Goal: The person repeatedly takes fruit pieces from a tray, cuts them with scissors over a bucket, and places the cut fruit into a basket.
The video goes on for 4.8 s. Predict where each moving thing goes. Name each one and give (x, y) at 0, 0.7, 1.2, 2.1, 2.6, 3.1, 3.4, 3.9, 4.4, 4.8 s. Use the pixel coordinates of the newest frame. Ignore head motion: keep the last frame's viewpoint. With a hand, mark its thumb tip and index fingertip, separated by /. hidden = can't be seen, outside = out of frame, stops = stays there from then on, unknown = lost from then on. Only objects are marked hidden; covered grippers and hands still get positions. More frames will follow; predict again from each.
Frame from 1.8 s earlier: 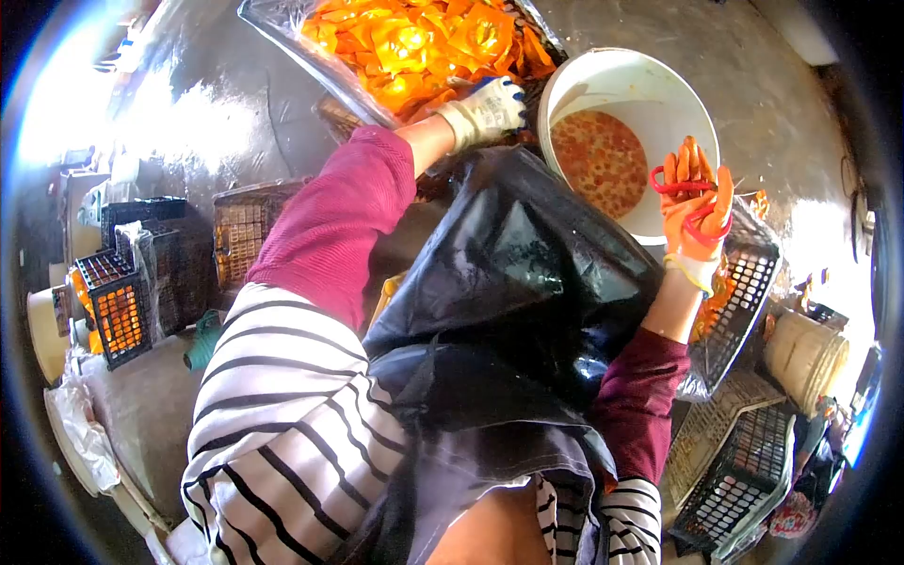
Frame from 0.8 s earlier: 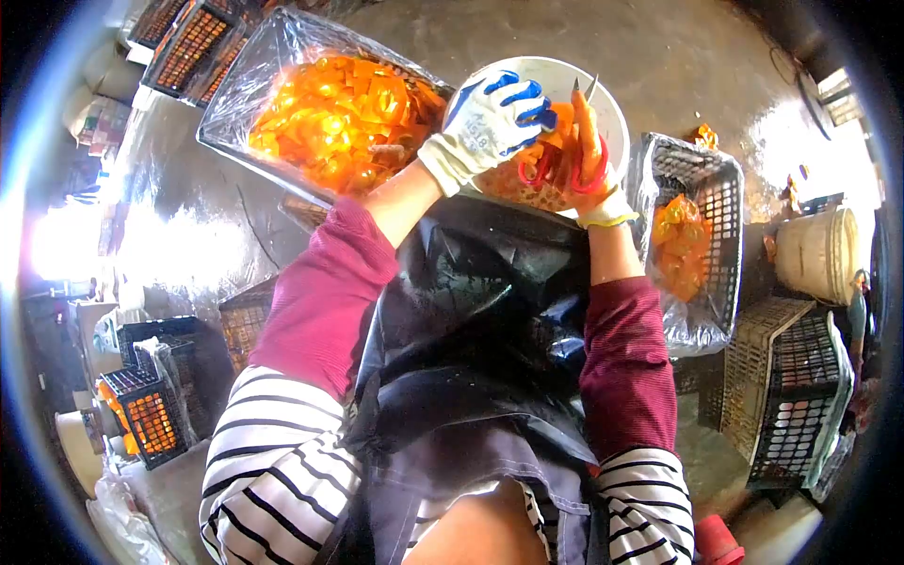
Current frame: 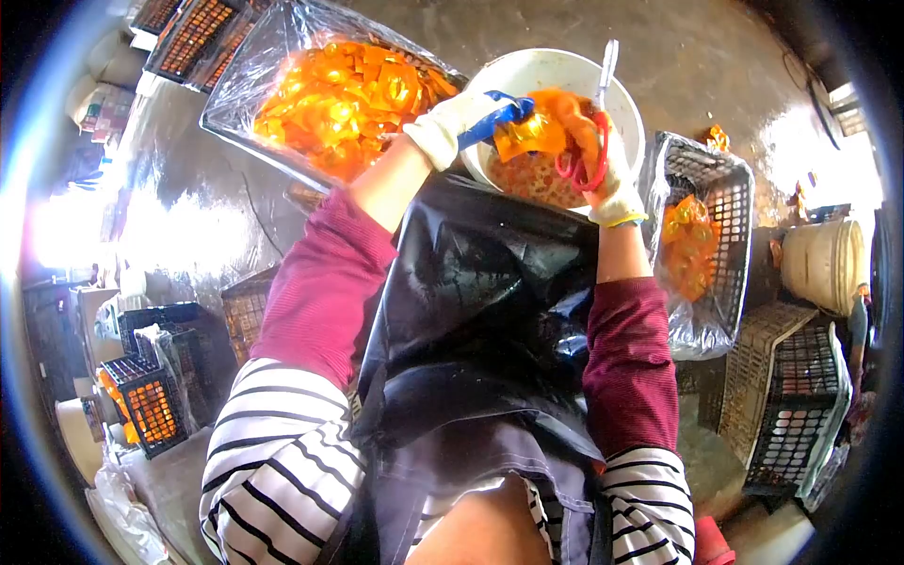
red-handled scissors: (595, 124) (544, 140) (548, 133) (559, 134) (560, 139) (563, 134) (565, 132) (567, 133) (572, 128) (577, 133)
orange plastic packet: (534, 129) (502, 82) (518, 78) (541, 85) (551, 92) (547, 86) (551, 85) (551, 83) (559, 74) (567, 76)
left hand: (524, 108)/(523, 110) (477, 70)/(488, 72) (501, 90)/(506, 93) (512, 66)/(532, 64) (536, 89)/(531, 72) (537, 86)/(540, 70) (539, 87)/(544, 73) (527, 95)/(529, 82) (549, 95)/(548, 82) (559, 89)/(556, 80)
right hand: (587, 105)/(570, 98) (528, 141)/(531, 137) (535, 137)/(536, 137) (543, 130)/(539, 131) (543, 135)/(539, 137) (560, 138)/(553, 135) (566, 134)/(556, 133) (566, 132)/(556, 133) (570, 126)/(559, 127) (571, 123)/(564, 135)

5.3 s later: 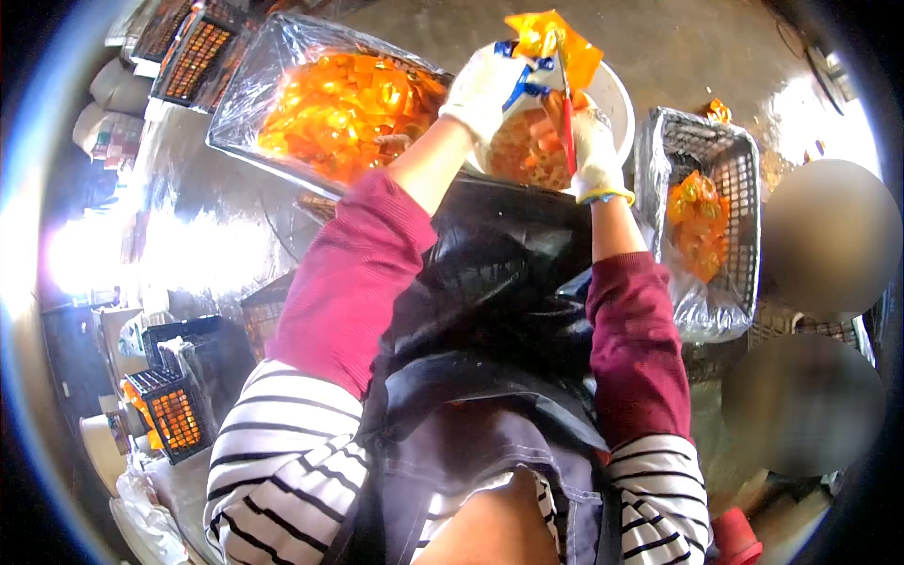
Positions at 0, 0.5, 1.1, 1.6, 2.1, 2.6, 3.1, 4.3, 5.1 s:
red-handled scissors: (566, 105) (639, 132) (602, 104) (569, 109) (522, 124) (535, 122) (535, 117) (537, 119) (612, 117)
orange plastic packet: hidden hidden (419, 96) (406, 84) (488, 67) (503, 63) (505, 66) (499, 64) (646, 56)
left hand: (538, 62)/(534, 58) (490, 60)/(461, 28) (404, 86)/(396, 86) (407, 105)/(403, 73) (471, 55)/(478, 52) (477, 63)/(494, 64) (485, 75)/(494, 51) (484, 54)/(501, 47) (411, 83)/(408, 85)
right hand: (560, 88)/(551, 88) (673, 124)/(627, 91) (615, 75)/(582, 72) (563, 86)/(548, 87) (508, 134)/(508, 121) (514, 115)/(512, 115) (515, 118)/(522, 120) (518, 118)/(519, 122) (619, 87)/(595, 81)

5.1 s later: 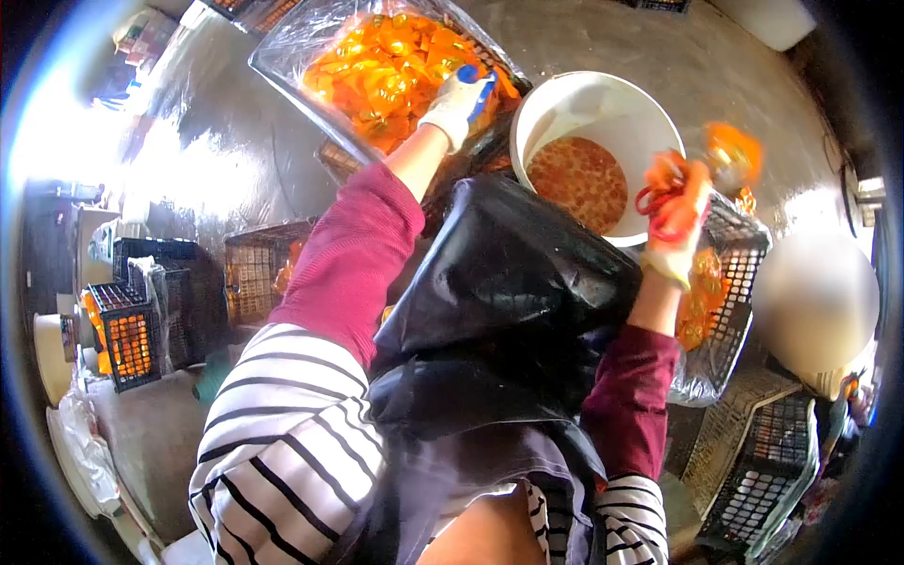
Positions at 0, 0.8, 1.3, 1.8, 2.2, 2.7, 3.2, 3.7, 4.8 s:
red-handled scissors: (682, 194) (667, 177) (609, 185) (599, 169) (610, 165) (615, 166) (608, 169) (614, 166) (690, 200)
orange plastic packet: hidden (451, 84) (499, 76) (564, 104) (593, 105) (602, 112) (597, 126) (605, 113) (741, 201)
left hand: (497, 78)/(489, 78) (433, 60)/(451, 61) (512, 98)/(526, 73) (569, 78)/(585, 86) (570, 117)/(572, 95) (580, 118)/(573, 127) (575, 119)/(565, 120) (596, 93)/(603, 89) (449, 98)/(447, 77)
right hand: (701, 173)/(678, 154) (682, 157)/(654, 143) (590, 166)/(584, 157) (585, 169)/(579, 161) (594, 158)/(599, 148) (599, 165)/(600, 162) (600, 164)/(603, 159) (603, 154)/(593, 156) (718, 185)/(687, 162)

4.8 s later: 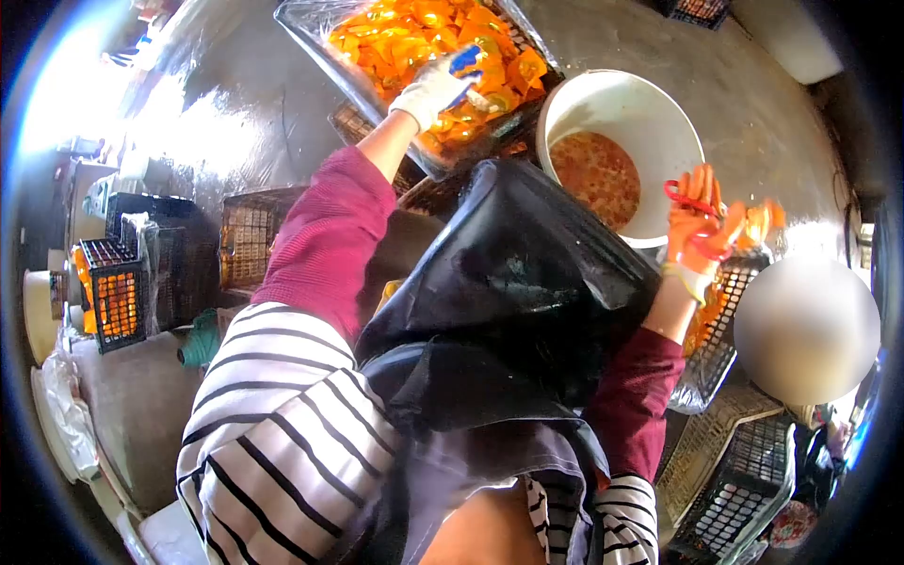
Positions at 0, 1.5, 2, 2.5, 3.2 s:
red-handled scissors: (710, 213) (669, 174) (666, 172) (686, 185) (699, 313)
orange plastic packet: hidden hidden (486, 75) (648, 163) (747, 251)
left hand: (483, 76)/(483, 54) (510, 99)/(501, 92) (490, 61)/(492, 62) (661, 141)/(652, 129) (740, 230)/(734, 227)
right hand: (739, 204)/(712, 176) (679, 153)/(656, 140) (662, 156)/(640, 145) (687, 173)/(676, 161) (701, 303)/(699, 288)

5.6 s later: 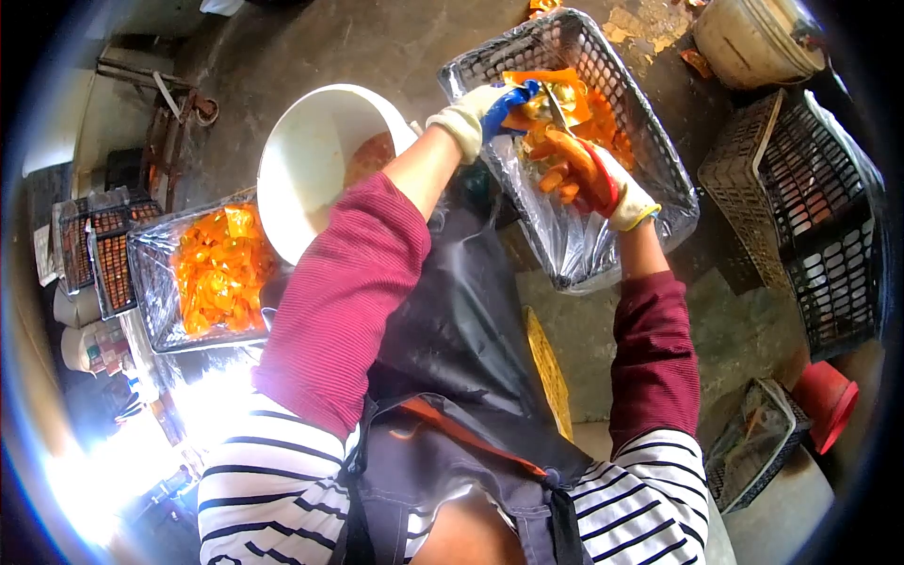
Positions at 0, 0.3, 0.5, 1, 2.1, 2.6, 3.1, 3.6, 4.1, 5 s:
red-handled scissors: (572, 141) (582, 183) (546, 193) (327, 188) (330, 206) (319, 202) (313, 210) (348, 189) (336, 183) (347, 178)
orange plastic packet: (548, 100) (536, 126) (505, 151) hidden hidden hidden hidden hidden hidden hidden
orange plastic packet: hidden hidden hidden hidden (225, 274) (265, 200) (270, 211) (225, 233) (254, 353) hidden
left hand: (529, 93)/(532, 95) (332, 114)/(338, 97) (211, 262)/(206, 247) (259, 295)/(248, 290) (202, 275)/(209, 252) (232, 199)/(242, 176) (244, 203)/(248, 183) (198, 234)/(204, 221) (236, 354)/(233, 343) (266, 377)/(265, 370)
right hand: (566, 135)/(541, 153) (592, 174)/(562, 162) (562, 164)/(525, 157) (302, 156)/(294, 176) (300, 200)/(313, 200) (301, 216)/(312, 207) (297, 223)/(306, 213) (328, 179)/(325, 170) (314, 196)/(332, 183) (333, 177)/(338, 176)

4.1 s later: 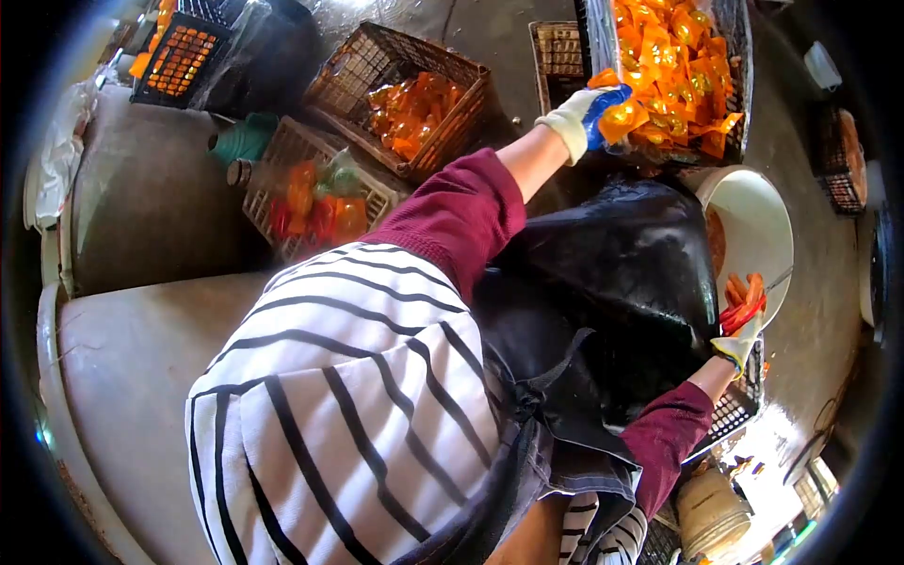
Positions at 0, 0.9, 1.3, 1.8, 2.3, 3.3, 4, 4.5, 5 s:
red-handled scissors: (754, 297) (748, 293) (754, 291) (750, 287) (745, 272) (758, 291) (753, 280) (745, 274) (740, 278)
orange plastic packet: hidden hidden hidden (670, 99) (742, 131) (780, 250) (771, 242) stops
left hand: (623, 83)/(632, 80) (550, 89)/(554, 84) (655, 117)/(664, 91) (668, 92)/(661, 90) (734, 130)/(734, 123) (770, 232)/(764, 223) (768, 217)/(767, 202) (771, 230)/(767, 217) (784, 227)/(777, 219)
right hand: (756, 279)/(749, 275) (756, 290)/(747, 275) (758, 287)/(751, 274) (755, 285)/(748, 273) (740, 265)/(742, 256) (755, 279)/(754, 275) (754, 273)/(745, 273) (742, 272)/(739, 267) (740, 272)/(740, 273)

